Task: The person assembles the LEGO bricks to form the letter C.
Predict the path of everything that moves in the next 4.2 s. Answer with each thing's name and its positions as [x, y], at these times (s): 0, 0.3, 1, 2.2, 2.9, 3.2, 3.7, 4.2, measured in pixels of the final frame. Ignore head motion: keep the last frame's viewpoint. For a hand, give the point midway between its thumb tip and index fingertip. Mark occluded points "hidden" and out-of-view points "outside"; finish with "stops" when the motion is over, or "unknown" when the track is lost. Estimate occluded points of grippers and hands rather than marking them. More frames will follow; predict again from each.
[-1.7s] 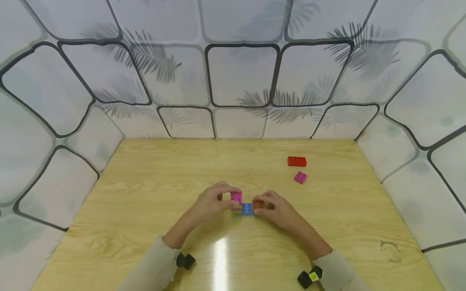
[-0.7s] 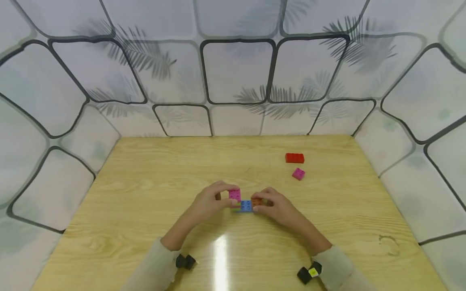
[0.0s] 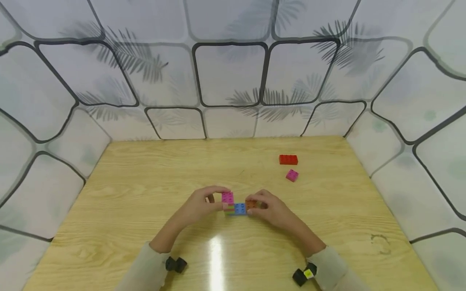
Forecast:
long red LEGO brick: [288, 160] [288, 160] [288, 160] [287, 159] [288, 160] [285, 162] [271, 174] [252, 187]
right hand: [246, 205] [246, 205] [280, 172] [288, 157] [288, 159] [285, 161] [271, 174] [254, 187]

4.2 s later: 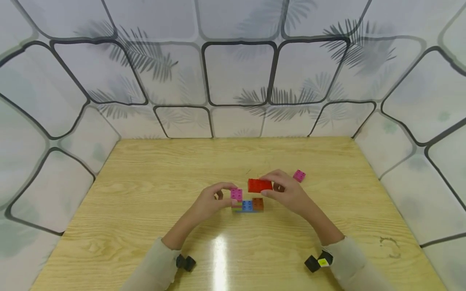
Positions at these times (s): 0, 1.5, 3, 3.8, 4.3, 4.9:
long red LEGO brick: [259, 186] [248, 191] stops
right hand: [261, 186] [249, 193] [250, 195] [250, 194] [251, 195] [275, 175]

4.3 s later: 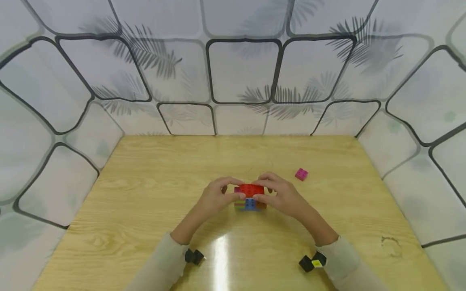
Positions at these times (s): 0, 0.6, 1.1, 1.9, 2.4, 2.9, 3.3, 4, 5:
small pink LEGO brick: [301, 175] [301, 174] [301, 174] [301, 175] [281, 186] [269, 194] stops
left hand: [246, 192] [245, 190] [245, 190] [245, 189] [251, 190] [257, 189] stops
right hand: [253, 193] [278, 174] [301, 169] [299, 175] [278, 185] [265, 195] [262, 196] stops

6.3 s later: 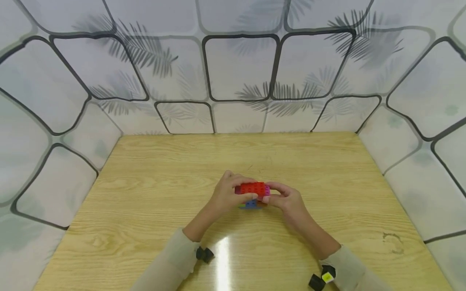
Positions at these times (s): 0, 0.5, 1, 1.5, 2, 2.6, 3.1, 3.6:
long red LEGO brick: [253, 188] [253, 189] [254, 189] [253, 189] [253, 188] [253, 189] [252, 182] [251, 169]
small pink LEGO brick: [267, 191] [267, 191] [268, 191] [267, 190] [267, 191] [267, 192] [265, 187] [263, 175]
left hand: [257, 189] [256, 189] [258, 190] [257, 188] [251, 186] [239, 193] [239, 188] [240, 176]
right hand: [263, 191] [262, 191] [265, 190] [264, 189] [265, 191] [268, 195] [266, 187] [263, 175]

